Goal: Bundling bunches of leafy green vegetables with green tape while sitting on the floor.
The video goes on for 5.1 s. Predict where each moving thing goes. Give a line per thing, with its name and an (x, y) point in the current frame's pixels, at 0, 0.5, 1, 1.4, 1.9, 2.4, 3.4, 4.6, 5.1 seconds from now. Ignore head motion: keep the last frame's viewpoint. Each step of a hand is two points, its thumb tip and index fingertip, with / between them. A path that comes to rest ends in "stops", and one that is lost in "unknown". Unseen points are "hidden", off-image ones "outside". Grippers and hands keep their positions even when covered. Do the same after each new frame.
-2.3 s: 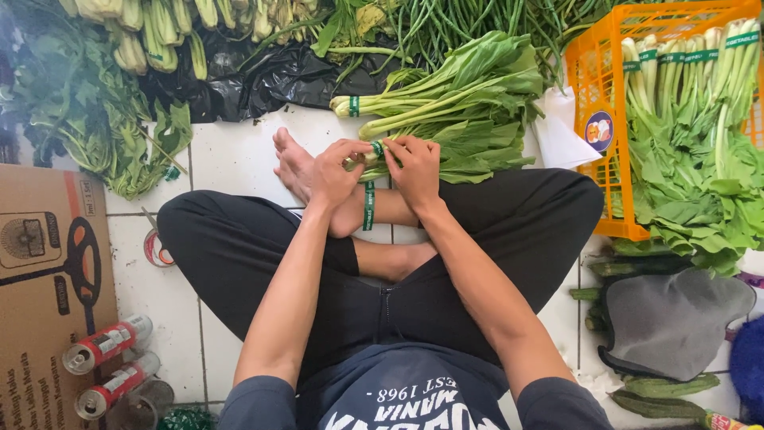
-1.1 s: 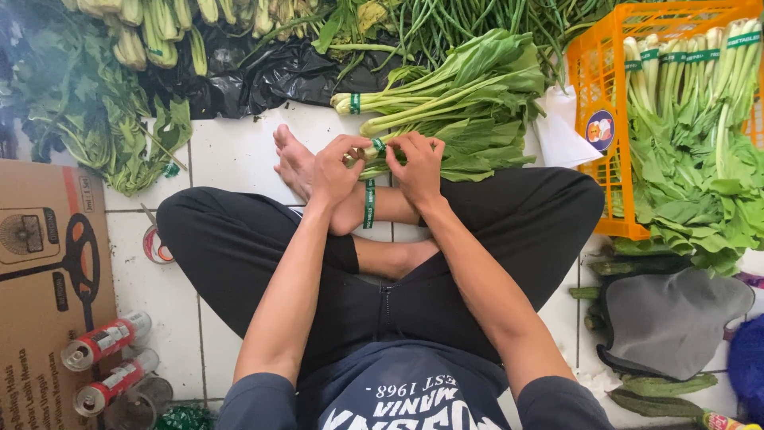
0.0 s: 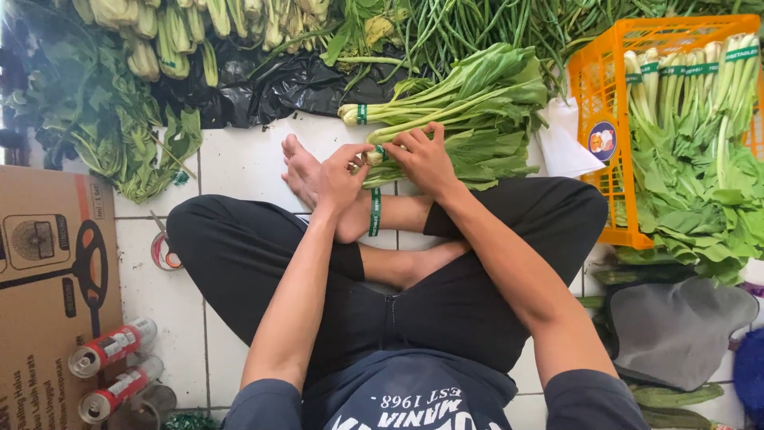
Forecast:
bunch of leafy greens: (466, 153) (464, 155) (464, 156) (460, 157) (458, 154) (461, 154) (465, 152) (449, 160) (449, 160)
green printed tape strip: (380, 152) (380, 151) (382, 144) (378, 143) (376, 141) (376, 142) hidden hidden (382, 204)
left hand: (367, 169)/(373, 148) (368, 169)/(373, 149) (367, 169)/(380, 159) (372, 166)/(387, 162) (379, 167)/(386, 161) (382, 187)/(393, 183) (376, 223)/(391, 195) (362, 166)/(362, 158) (381, 194)/(382, 196)
right hand: (388, 144)/(391, 148) (388, 142)/(393, 150) (385, 134)/(391, 132) (380, 129)/(383, 127) (373, 124)/(376, 123) (372, 122)/(374, 119) (350, 137)/(355, 134) (427, 150)/(428, 147) (385, 224)/(382, 219)

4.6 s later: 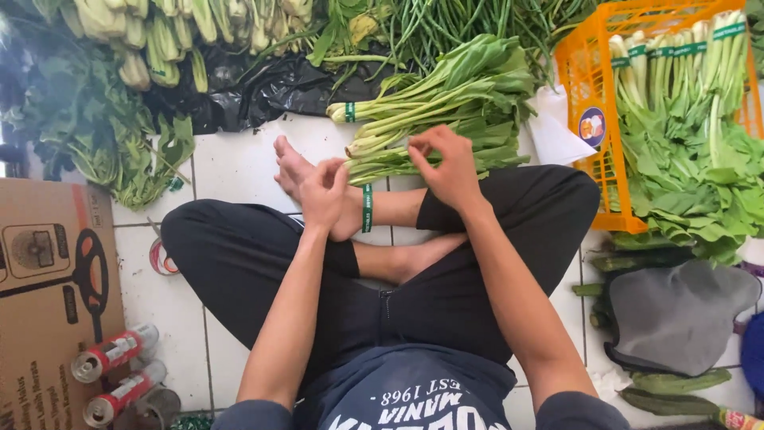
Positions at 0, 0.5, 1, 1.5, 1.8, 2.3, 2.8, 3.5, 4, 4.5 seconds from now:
bunch of leafy greens: (436, 91) (436, 91) (436, 91) (436, 91) (436, 91) (436, 91) (426, 97) (433, 116) (443, 125) (443, 126)
green printed tape strip: (350, 111) (350, 111) (350, 111) (350, 111) (350, 111) (350, 111) (349, 119) (363, 139) (368, 148) (367, 149)
left hand: (346, 169)/(346, 161) (367, 195)/(368, 197) (364, 200)/(355, 182) (367, 189)/(364, 175) (366, 191)/(362, 177) (334, 142)/(331, 139) (340, 125)/(330, 113) (353, 158)/(343, 133) (351, 166)/(356, 153) (351, 167)/(351, 150)
right hand: (408, 150)/(409, 147) (370, 226)/(366, 221) (369, 238)/(369, 235) (372, 239)/(375, 237) (371, 239)/(375, 239) (376, 227)/(377, 225) (377, 218)/(379, 223) (380, 194)/(379, 185) (374, 159)/(370, 149) (371, 150)/(369, 148)

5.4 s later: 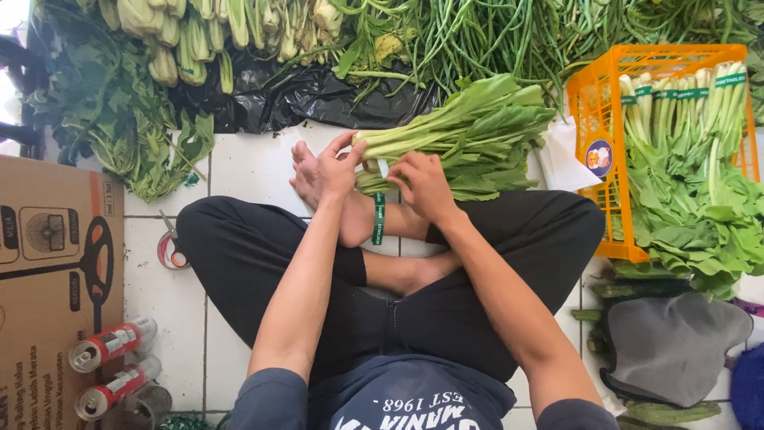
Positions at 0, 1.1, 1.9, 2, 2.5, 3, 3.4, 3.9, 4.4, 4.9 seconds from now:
bunch of leafy greens: (460, 178) (460, 178) (460, 178) (460, 178) (460, 178) (460, 178) (460, 178) (439, 164) (445, 173) (461, 169)
bunch of leafy greens: (454, 124) (448, 122) (447, 109) stops
green printed tape strip: (383, 168) (376, 187) (386, 177) (387, 177) (386, 179) (377, 209) (375, 217) stops
left hand: (362, 143)/(353, 132) (365, 137)/(351, 127) (384, 191)/(376, 180) (383, 196)/(375, 186) (378, 205)/(373, 199) (378, 241)/(367, 241) (371, 247)/(365, 248) (372, 252)/(365, 253) (383, 250)/(375, 245) (400, 162)/(401, 142)
right hand: (386, 180)/(391, 177) (379, 203)/(383, 200) (396, 170)/(398, 166) (395, 168)/(397, 164) (399, 162)/(401, 159) (378, 187)/(380, 183) (378, 193)/(375, 181) (393, 190)/(391, 160) (406, 187)/(403, 168) (414, 184)/(416, 158)

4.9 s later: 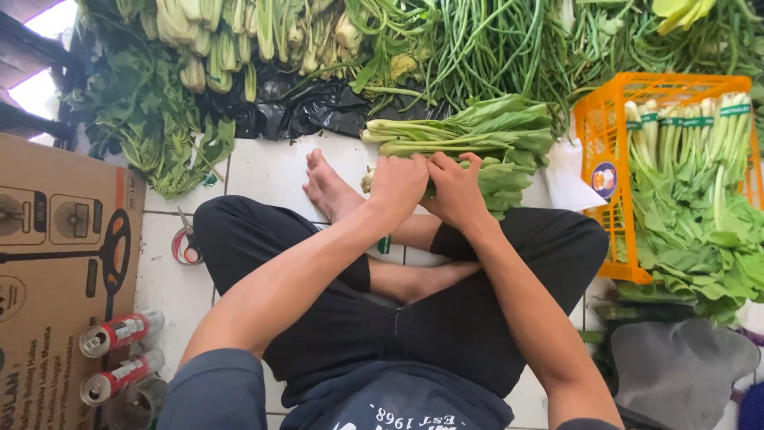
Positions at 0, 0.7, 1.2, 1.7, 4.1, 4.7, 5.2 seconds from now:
bunch of leafy greens: (466, 182) (354, 12) outside hidden hidden hidden hidden
single leafy green stalk: hidden hidden (426, 142) (426, 142) (426, 142) (448, 141) (424, 14)
left hand: (408, 174)/(410, 155) (333, 184)/(326, 199) outside outside outside (411, 182)/(409, 163) (396, 66)/(388, 49)
right hand: (421, 196)/(423, 171) (530, 191)/(547, 174) (497, 193)/(500, 186) (499, 189)/(499, 184) (494, 185)/(494, 185) (497, 189)/(499, 190) (500, 185)/(501, 188)

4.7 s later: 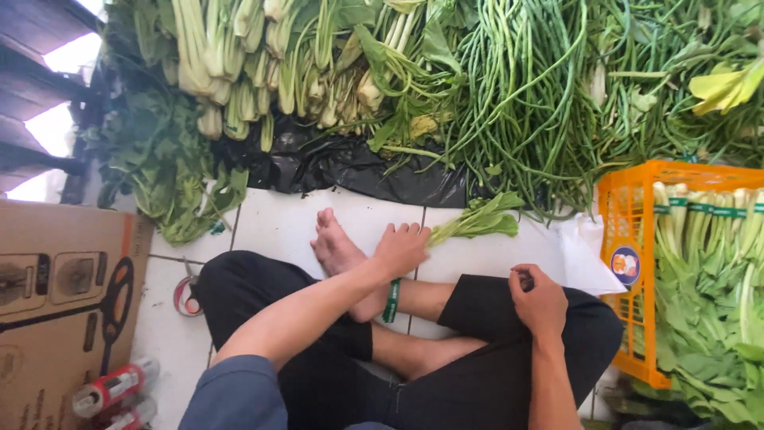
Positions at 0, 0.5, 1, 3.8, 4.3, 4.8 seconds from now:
single leafy green stalk: (466, 223) (451, 124) hidden hidden hidden hidden
left hand: (423, 252)/(422, 232) (416, 153)/(409, 133) outside unknown
right hand: (515, 275)/(516, 275) (517, 274)/(518, 274) (522, 279)/(522, 275) (533, 298)/(533, 292) (549, 303)/(547, 293) (695, 210)/(709, 194)

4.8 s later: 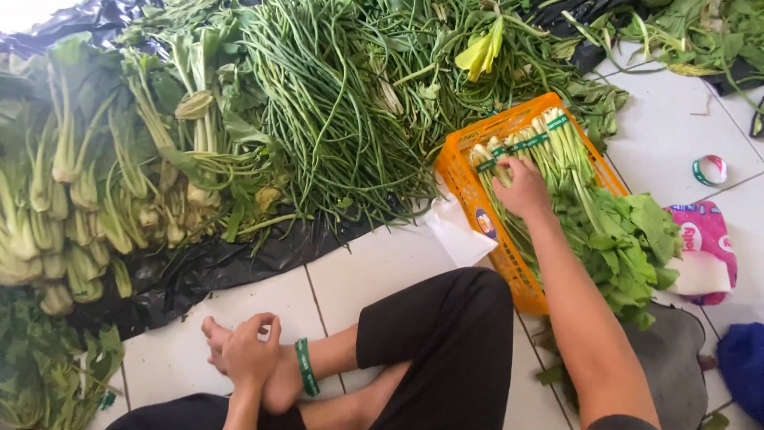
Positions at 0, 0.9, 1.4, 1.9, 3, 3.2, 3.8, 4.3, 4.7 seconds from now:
taped bunch of leafy greens: (516, 221) (516, 221) (525, 232) (534, 231) (506, 186) (493, 167) (372, 225) (351, 260) (355, 278)
taped bunch of leafy greens: (549, 215) (549, 215) (551, 227) (562, 226) (520, 150) (505, 123) (368, 204) (339, 244) (333, 248)
left hand: (273, 323)/(272, 322) (270, 328)/(269, 328) (268, 329)/(268, 328) (269, 328)/(268, 328) (267, 336)/(266, 333) (266, 333)/(267, 331) (263, 323)/(261, 324) (254, 324)/(251, 323) (256, 331)/(226, 303)
right hand: (497, 181)/(499, 165) (488, 197)/(510, 157) (504, 207)/(525, 168) (501, 196)/(524, 171) unknown

